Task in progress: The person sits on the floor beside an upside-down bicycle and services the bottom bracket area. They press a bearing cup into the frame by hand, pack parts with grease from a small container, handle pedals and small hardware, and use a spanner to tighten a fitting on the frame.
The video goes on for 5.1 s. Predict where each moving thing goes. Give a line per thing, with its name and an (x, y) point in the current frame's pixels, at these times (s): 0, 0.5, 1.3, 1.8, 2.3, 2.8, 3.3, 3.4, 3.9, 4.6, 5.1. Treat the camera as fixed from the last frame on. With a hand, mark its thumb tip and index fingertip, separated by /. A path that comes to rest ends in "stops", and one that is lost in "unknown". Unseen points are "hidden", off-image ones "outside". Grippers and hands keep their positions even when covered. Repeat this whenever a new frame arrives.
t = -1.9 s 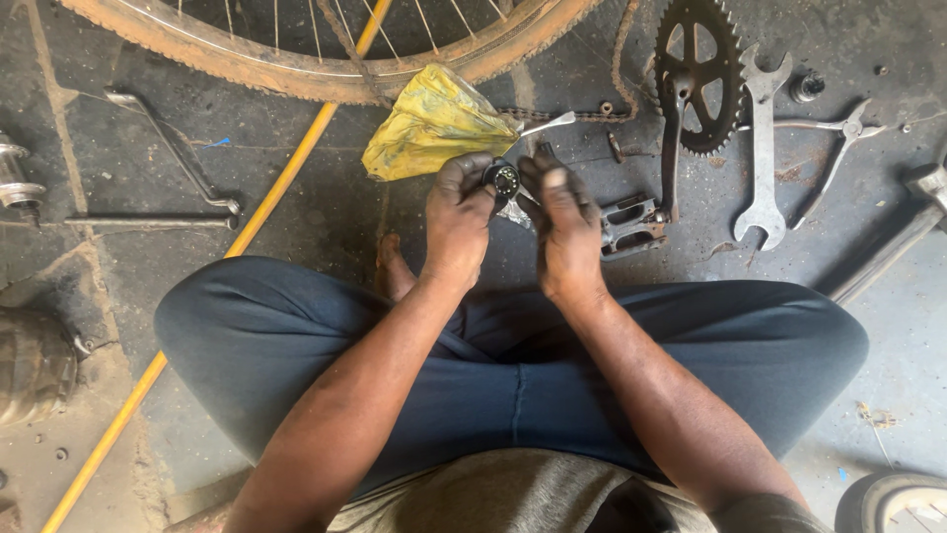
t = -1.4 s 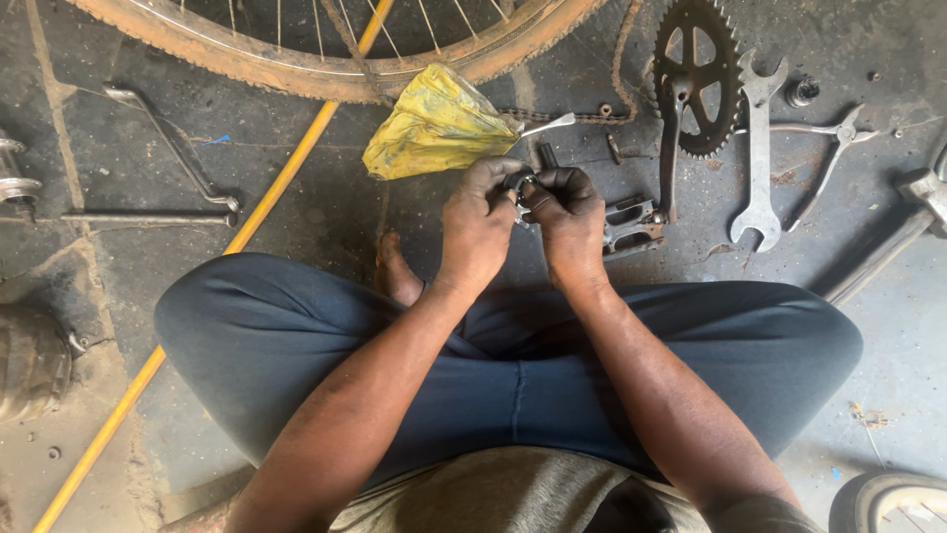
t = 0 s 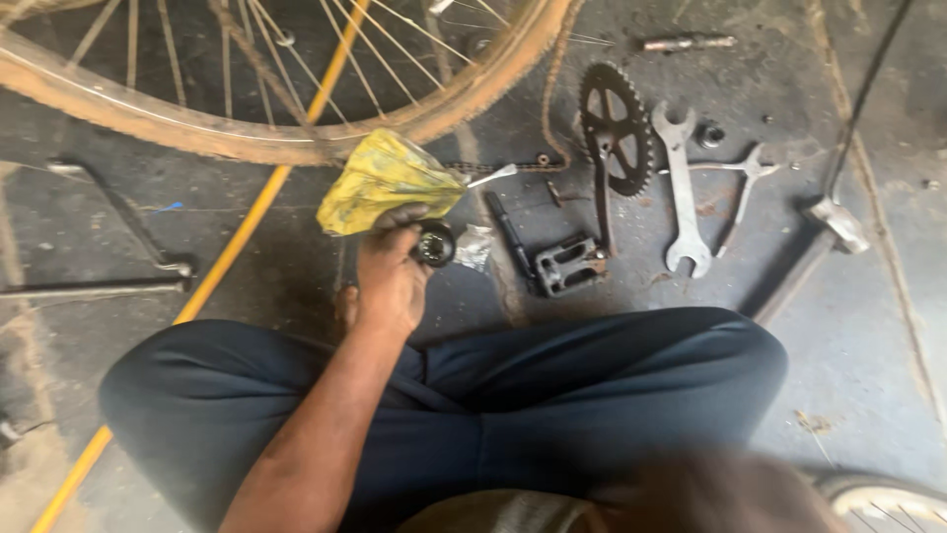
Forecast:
black bearing cup: (432, 246) (429, 252) (416, 254) (413, 251) (404, 252) (406, 256) (408, 255) (409, 256) (426, 262) (430, 269) (441, 273)
large double-ended spanner: (681, 190) (681, 190) (681, 190) (662, 179) (677, 101) (660, 96) (689, 86) (702, 86) outside (707, 168) (658, 171)
left hand: (415, 230)/(415, 212) (420, 229)/(418, 216) (410, 227)/(410, 214) (407, 223)/(407, 211) (401, 225)/(402, 215) (406, 227)/(408, 221) (408, 228)/(412, 221) (410, 228)/(413, 222) (428, 233)/(432, 231) (433, 239)/(435, 237) (446, 243)/(449, 242)

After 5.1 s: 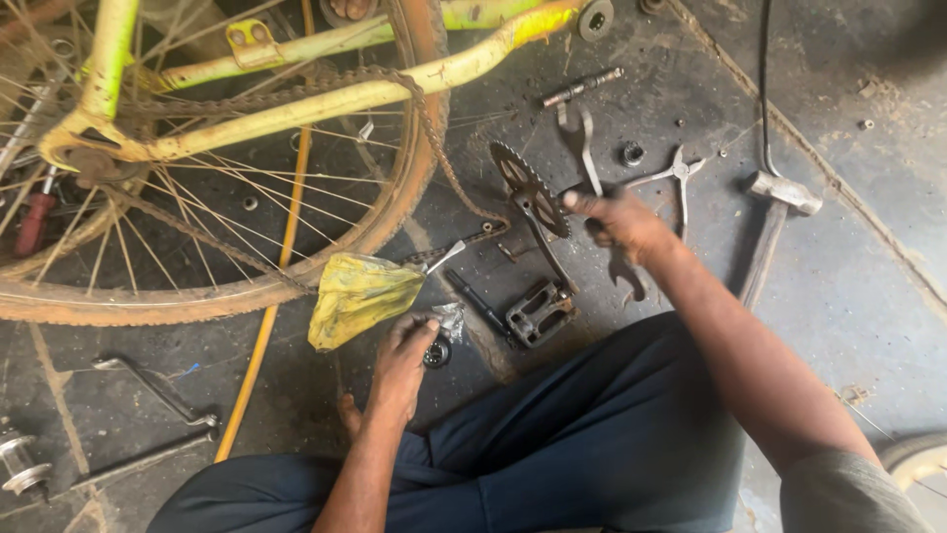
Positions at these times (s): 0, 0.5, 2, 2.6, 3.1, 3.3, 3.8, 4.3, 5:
large double-ended spanner: (599, 200) (604, 157) (501, 126) (518, 130) (501, 125) (497, 122) (533, 134) (551, 143) (576, 156)
crank with chainring and pedal: (539, 237) (544, 200) hidden (529, 97) stops
right hand: (570, 203)/(572, 203) (579, 150)/(575, 151) (527, 100)/(511, 99) (536, 105)/(521, 98) (523, 97)/(510, 96) (521, 95)/(507, 94) (535, 118)/(532, 109) outside (577, 122)/(569, 129)

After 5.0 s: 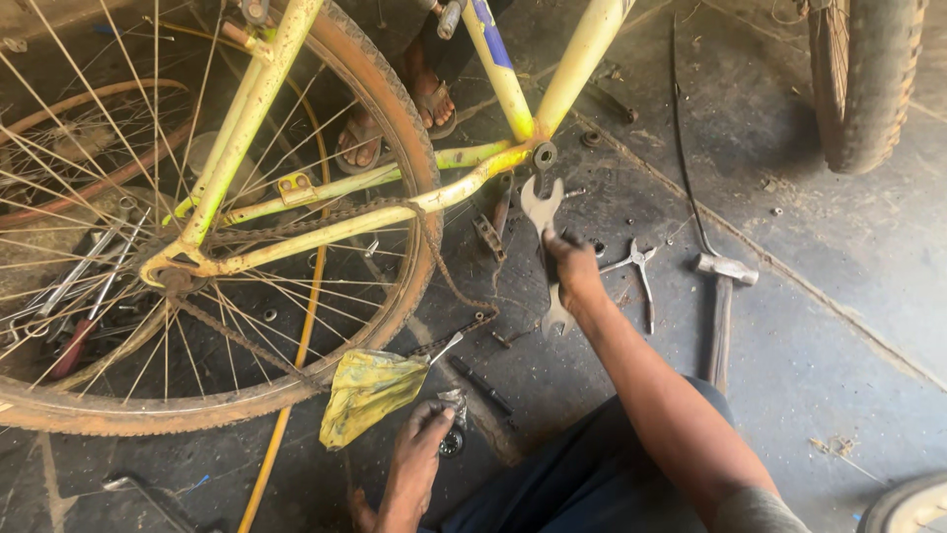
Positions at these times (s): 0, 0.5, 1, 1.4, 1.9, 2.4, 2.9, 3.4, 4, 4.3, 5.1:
large double-ended spanner: (550, 255) (527, 229) (560, 223) (577, 200) (619, 85) (544, 233) (574, 199) (544, 11) (468, 206) (464, 205) (555, 213)
right hand: (547, 228)/(541, 234) (534, 205)/(528, 204) (540, 208)/(540, 201) (568, 203)/(570, 184) (602, 103)/(602, 90) (521, 221)/(525, 212) (566, 199)/(571, 180) (563, 5)/(559, 7) (508, 165)/(496, 174) (506, 158)/(492, 168) (540, 218)/(545, 217)

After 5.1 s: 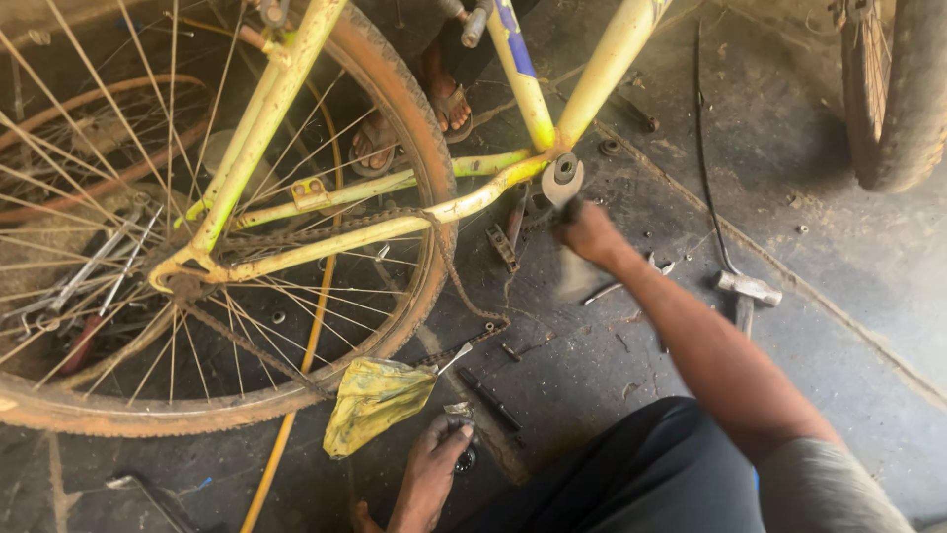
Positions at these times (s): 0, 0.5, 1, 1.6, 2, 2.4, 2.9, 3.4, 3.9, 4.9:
large double-ended spanner: (570, 222) (646, 90) (540, 264) (517, 241) (565, 220) (624, 94) (574, 278) (543, 237) (750, 89) (547, 233)
right hand: (554, 227)/(559, 225) (626, 123)/(612, 107) (527, 241)/(534, 245) (512, 211)/(510, 218) (553, 227)/(558, 211) (609, 118)/(603, 110) (552, 260)/(556, 261) (525, 224)/(529, 222) (703, 101)/(708, 100) (529, 216)/(531, 225)

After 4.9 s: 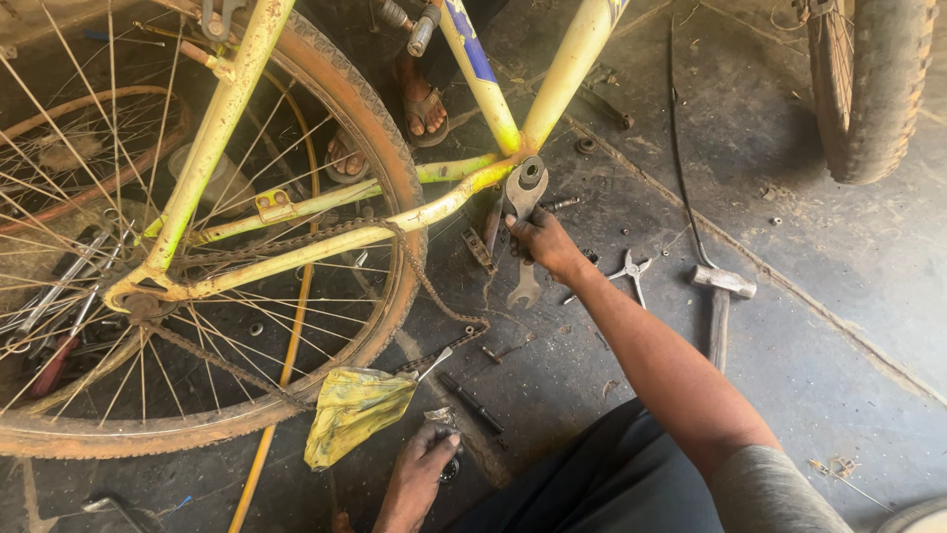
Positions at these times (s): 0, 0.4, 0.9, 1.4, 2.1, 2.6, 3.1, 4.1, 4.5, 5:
large double-ended spanner: (525, 234) (559, 220) (586, 214) (563, 279) (520, 248) (537, 232) (555, 226) (548, 260) (525, 238) (545, 229)
left hand: (454, 436)/(458, 439) (455, 438)/(459, 442) (459, 440)/(461, 446) (456, 440)/(458, 443) (452, 439)/(455, 437) (454, 442)/(456, 444) (452, 447)/(452, 443) (453, 446)/(450, 445) (452, 456)/(444, 454) (458, 465)/(452, 466)
right hand: (506, 217)/(509, 226) (535, 226)/(542, 207) (571, 218)/(577, 197) (565, 251)/(539, 251) (527, 209)/(509, 232) (521, 210)/(517, 224) (527, 231)/(530, 219) (537, 230)/(532, 239) (518, 206)/(512, 213) (522, 217)/(524, 216)

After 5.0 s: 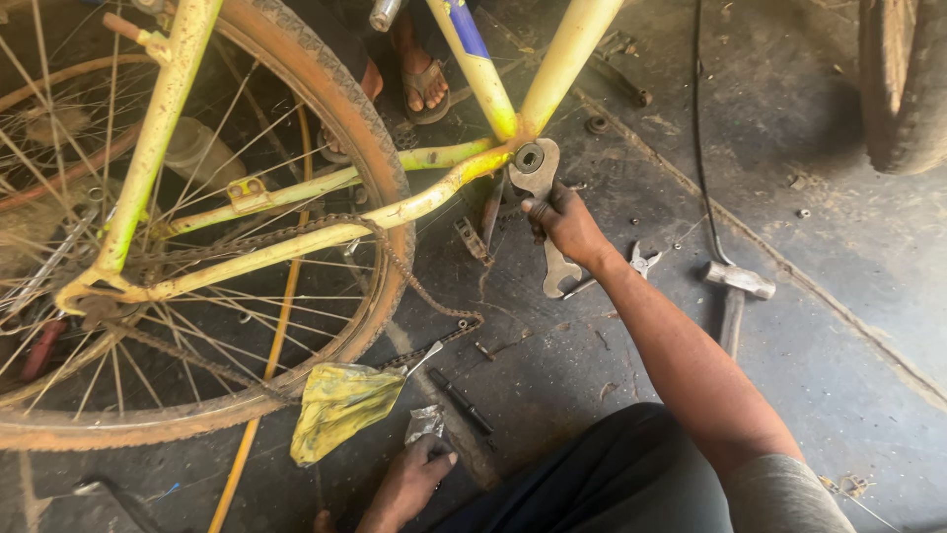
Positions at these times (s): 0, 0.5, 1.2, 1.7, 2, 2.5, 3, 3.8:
black bearing cup: hidden hidden hidden hidden hidden (423, 435) (411, 417) (450, 407)
large double-ended spanner: (547, 218) (548, 217) (567, 210) (574, 204) (587, 219) (575, 285) (557, 295) (557, 295)
left hand: (452, 456)/(446, 455) (453, 455)/(447, 455) (458, 463)/(450, 460) (458, 464)/(452, 461) (468, 460)/(457, 453) (404, 408)/(413, 403) (374, 397)/(402, 386) (416, 378)/(433, 369)
right hand: (524, 203)/(527, 202) (530, 229)/(538, 219) (555, 240)/(564, 203) (569, 227)/(578, 189) (577, 242)/(579, 237) (571, 279)/(573, 259) (479, 398)/(495, 368) (470, 408)/(461, 373)

